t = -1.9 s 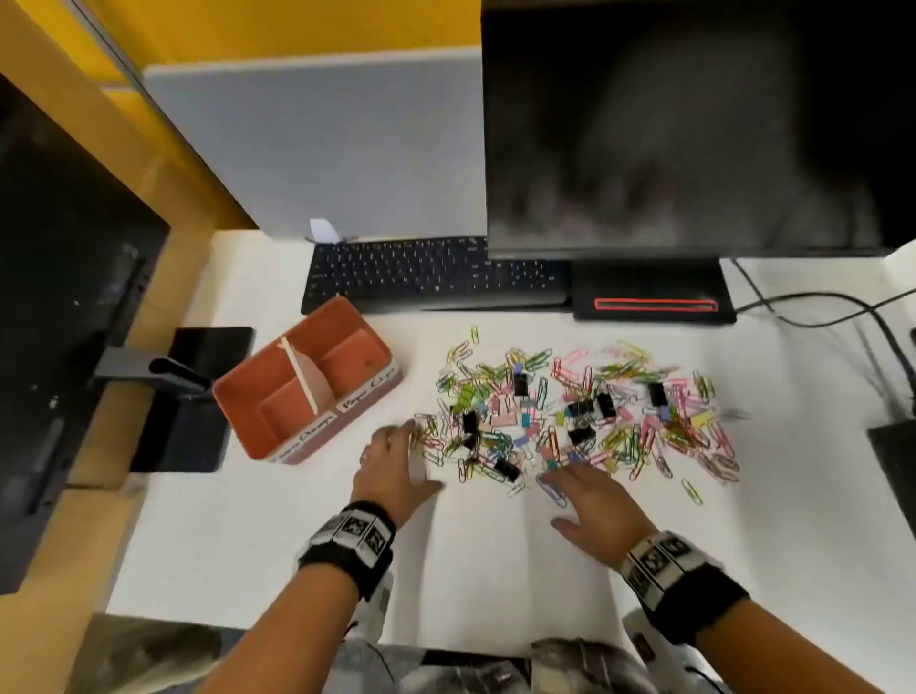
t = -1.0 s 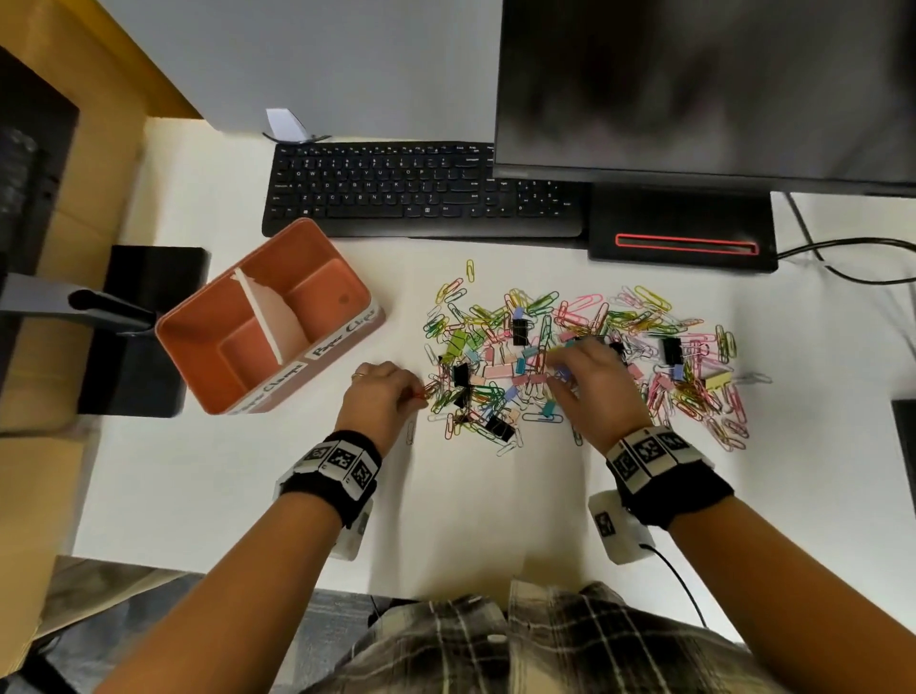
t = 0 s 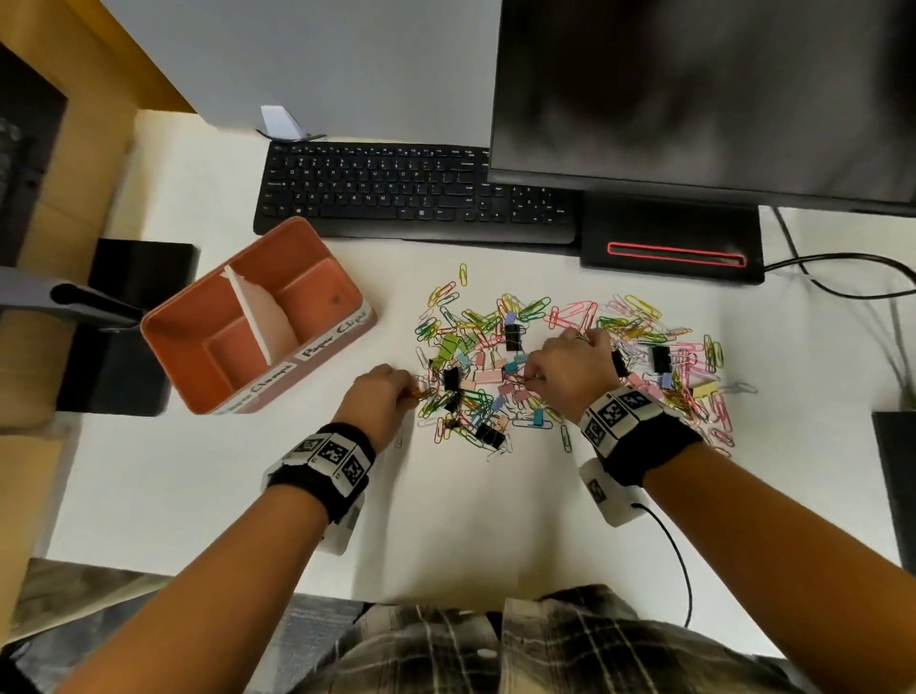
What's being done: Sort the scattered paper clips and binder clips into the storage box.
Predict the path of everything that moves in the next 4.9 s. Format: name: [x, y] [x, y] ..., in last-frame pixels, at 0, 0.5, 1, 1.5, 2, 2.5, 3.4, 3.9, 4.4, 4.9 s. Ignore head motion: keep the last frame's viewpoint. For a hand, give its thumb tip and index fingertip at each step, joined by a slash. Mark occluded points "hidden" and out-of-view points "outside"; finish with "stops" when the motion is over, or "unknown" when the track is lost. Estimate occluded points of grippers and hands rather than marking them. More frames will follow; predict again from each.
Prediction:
bunch of green and yellow paper clips: hidden hidden hidden hidden hidden hidden hidden [451, 327] [476, 317] [521, 310]
left hand: [413, 398]/[413, 394] [306, 301]/[298, 306] [336, 309]/[338, 280] [419, 348]/[426, 295] [431, 336]/[436, 331] [387, 306]/[389, 299] [416, 386]/[404, 333] [412, 367]/[419, 355] [425, 368]/[416, 356] [410, 372]/[419, 360]
right hand: [527, 376]/[530, 381] [431, 316]/[429, 307] [458, 282]/[451, 265] [464, 319]/[444, 273] [483, 321]/[475, 317] [453, 296]/[447, 290] [453, 311]/[458, 282] [459, 325]/[455, 325] [487, 322]/[476, 313] [525, 315]/[520, 307]

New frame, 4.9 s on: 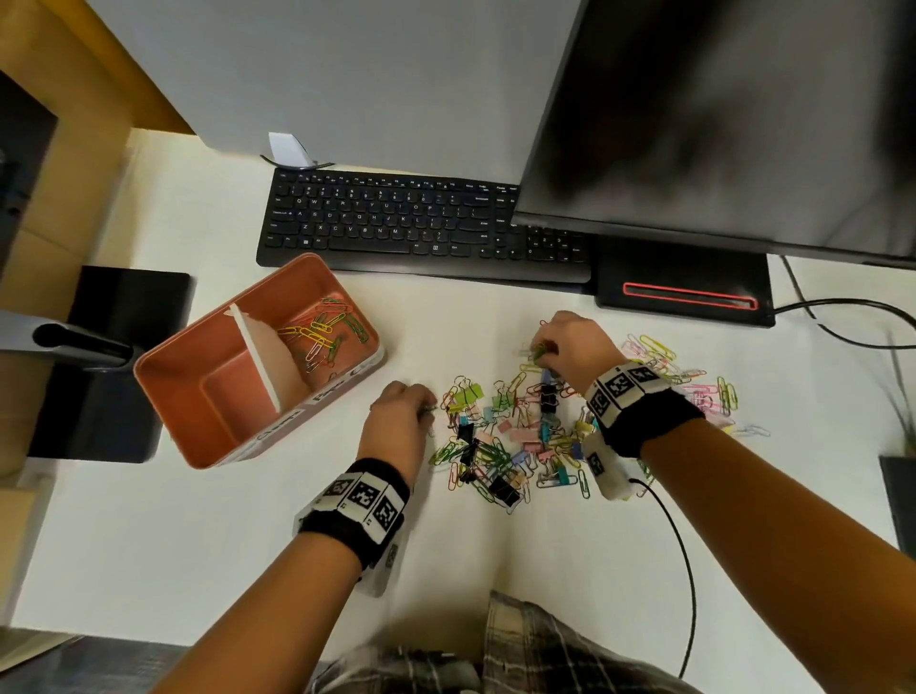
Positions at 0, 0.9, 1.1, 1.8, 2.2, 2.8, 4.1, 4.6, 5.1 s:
lime green binder clip: [464, 395] [464, 395] [466, 396] [472, 400] [492, 357] [495, 349] stops
black binder clip: hidden hidden hidden hidden [516, 358] [485, 363] stops
bunch of green and yellow paper clips: [538, 351] [474, 338] [338, 303] hidden hidden hidden hidden hidden hidden
left hand: [423, 415]/[432, 402] [339, 362]/[338, 357] [287, 322]/[281, 310] [409, 477]/[397, 449] [390, 468]/[401, 460] [428, 425]/[422, 408] [468, 380]/[459, 364] [435, 394]/[444, 389] [378, 353]/[380, 354]
right hand: [543, 356]/[536, 346] [469, 339]/[469, 340] [333, 314]/[337, 304] [451, 417]/[449, 400] [520, 343]/[520, 335] [524, 389]/[519, 365] [544, 330]/[550, 325] [530, 359]/[528, 358] [459, 323]/[459, 322]

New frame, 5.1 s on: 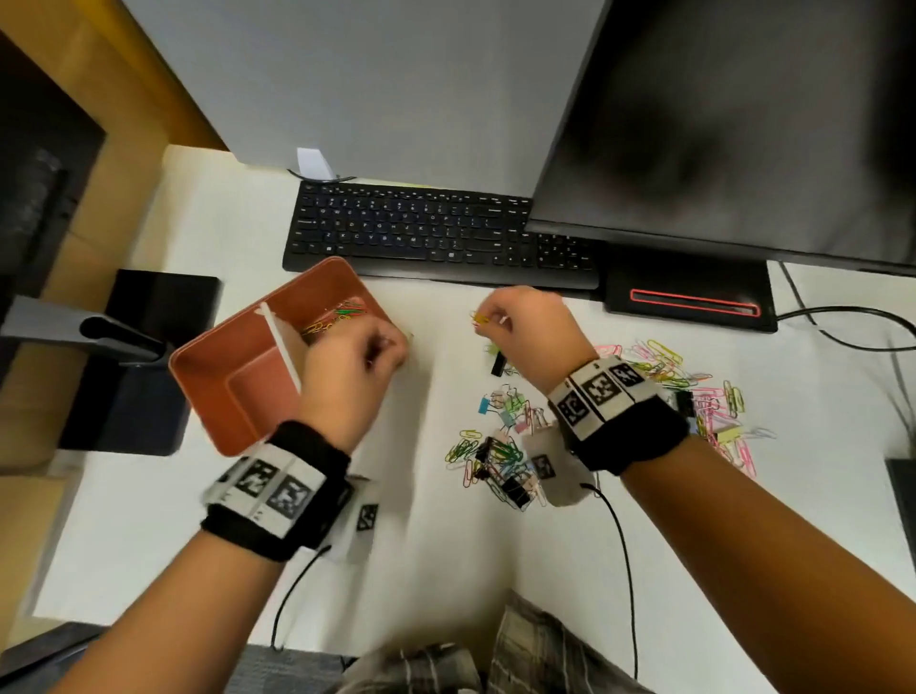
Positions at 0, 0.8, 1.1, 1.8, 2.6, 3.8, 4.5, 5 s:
lime green binder clip: [506, 351] [504, 350] [541, 338] hidden hidden [546, 338] stops
black binder clip: [498, 365] [502, 359] [558, 339] [576, 345] [596, 352] stops
left hand: [401, 347]/[403, 348] [462, 426]/[468, 407] [468, 427]/[469, 425] [455, 432]/[455, 419] [443, 428]/[449, 409] [438, 434]/[448, 433] [462, 391]/[471, 377] [456, 391]/[464, 390]
right hand: [477, 321]/[477, 320] [487, 373]/[490, 340] [529, 343]/[529, 326] [501, 342]/[490, 343] [512, 353]/[512, 354] [546, 399]/[534, 394] [519, 429]/[512, 424] [511, 446]/[503, 439]

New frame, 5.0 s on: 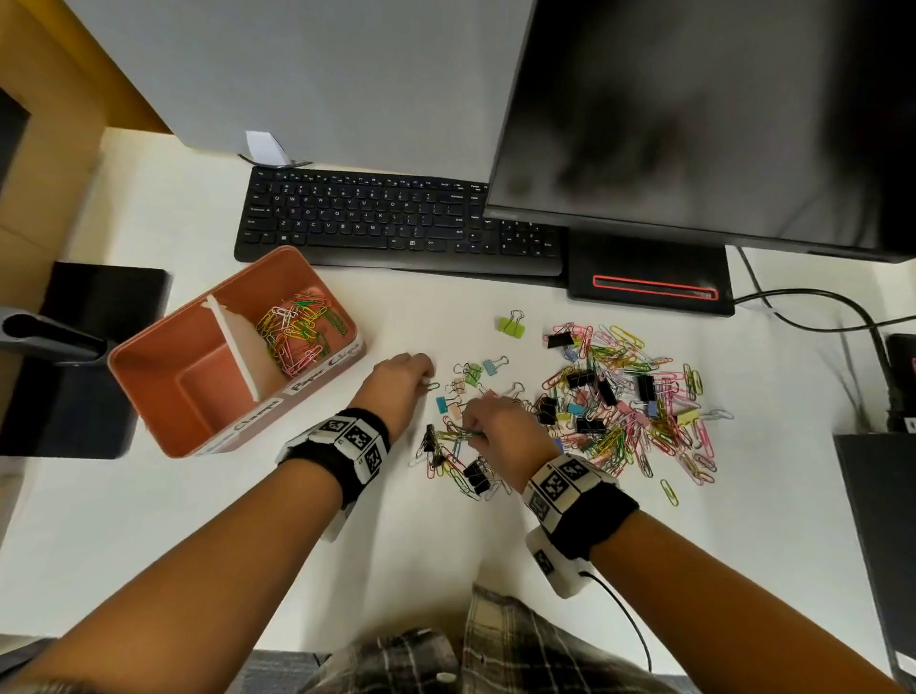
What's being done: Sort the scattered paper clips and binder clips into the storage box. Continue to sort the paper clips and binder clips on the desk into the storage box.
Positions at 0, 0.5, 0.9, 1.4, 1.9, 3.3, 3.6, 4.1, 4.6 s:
large black binder clip: [477, 478] [477, 478] [477, 478] [476, 478] [498, 397] [472, 389] stops
small black binder clips: [431, 444] [431, 444] [432, 445] [433, 447] [405, 397] [384, 412] stops
bunch of orange and yellow paper clips: hidden hidden hidden hidden [455, 426] [453, 435] [452, 436] [466, 419] [392, 347]
left hand: [420, 382]/[428, 381] [362, 360]/[366, 357] [268, 319]/[276, 290] [440, 463]/[449, 430] [401, 406]/[398, 393] [439, 470]/[445, 447] [444, 467]/[449, 461] [432, 454]/[439, 443] [339, 377]/[346, 375]
right hand: [475, 435]/[467, 429] [455, 397]/[451, 396] [300, 326]/[297, 302] [475, 507]/[468, 463] [500, 416]/[501, 387] [466, 436]/[458, 423] [464, 436]/[463, 431] [479, 424]/[475, 418] [404, 356]/[402, 350]

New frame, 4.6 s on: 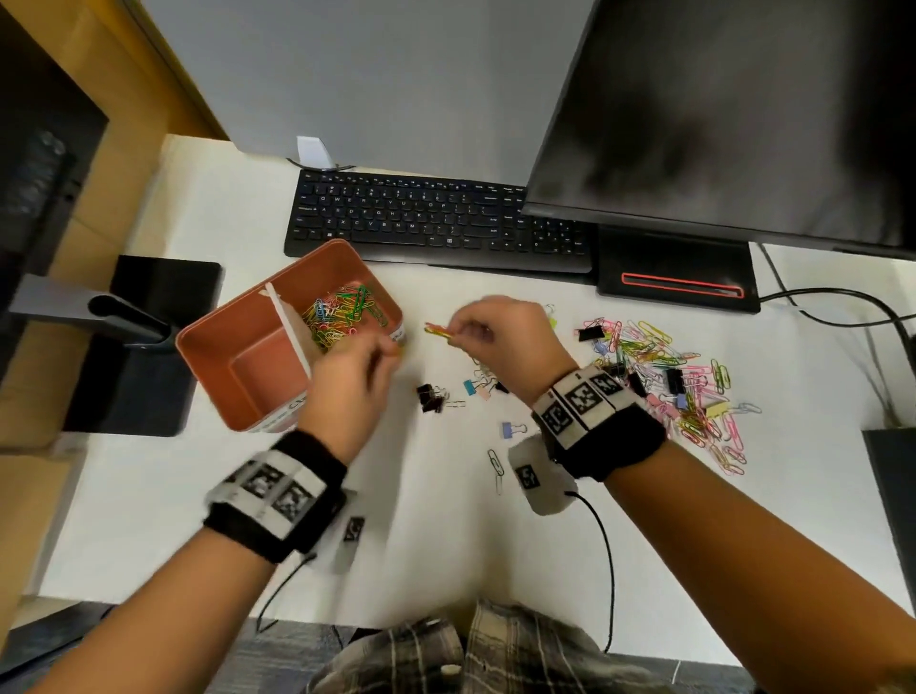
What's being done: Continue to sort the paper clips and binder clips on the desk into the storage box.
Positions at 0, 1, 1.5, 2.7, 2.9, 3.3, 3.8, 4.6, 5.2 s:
left hand: [390, 357]/[396, 356] [450, 416]/[457, 403] [475, 435]/[485, 432] [498, 486]/[500, 472] [495, 474]/[497, 467] [477, 494]/[486, 478] [516, 537]/[530, 518] [502, 455]/[502, 442] [519, 463]/[527, 440]
right hand: [451, 339]/[448, 334] [533, 468]/[523, 442] [545, 449]/[536, 444] [566, 470]/[564, 470] [563, 456]/[560, 457] [568, 459]/[561, 452] [618, 466]/[621, 466] [599, 444]/[591, 445] [594, 446]/[583, 442]

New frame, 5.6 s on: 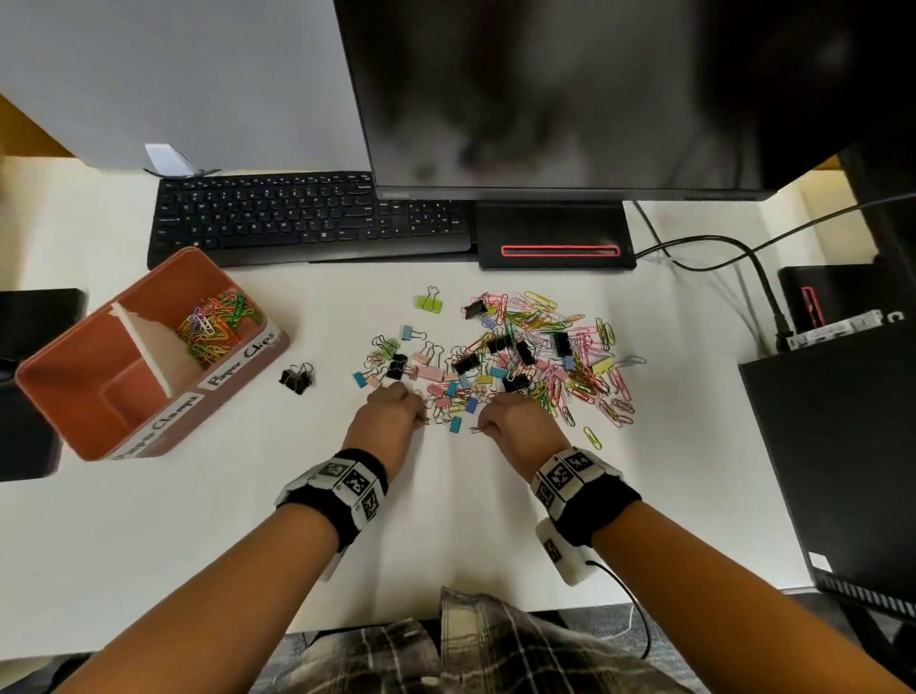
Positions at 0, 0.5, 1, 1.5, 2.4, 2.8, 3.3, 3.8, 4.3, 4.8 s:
left hand: [415, 416]/[418, 412] [343, 384]/[351, 383] [197, 309]/[199, 276] [454, 413]/[453, 385] [394, 397]/[396, 394] [393, 399]/[395, 382] [398, 382]/[400, 383] [434, 386]/[429, 384] [443, 419]/[442, 403] [443, 406]/[438, 406]
right hand: [491, 424]/[482, 425] [403, 357]/[401, 363] [227, 328]/[215, 292] [485, 398]/[476, 380] [496, 399]/[477, 387] [466, 406]/[454, 395] [473, 409]/[464, 408] [492, 348]/[485, 348] [492, 354]/[488, 353] [502, 368]/[486, 361]

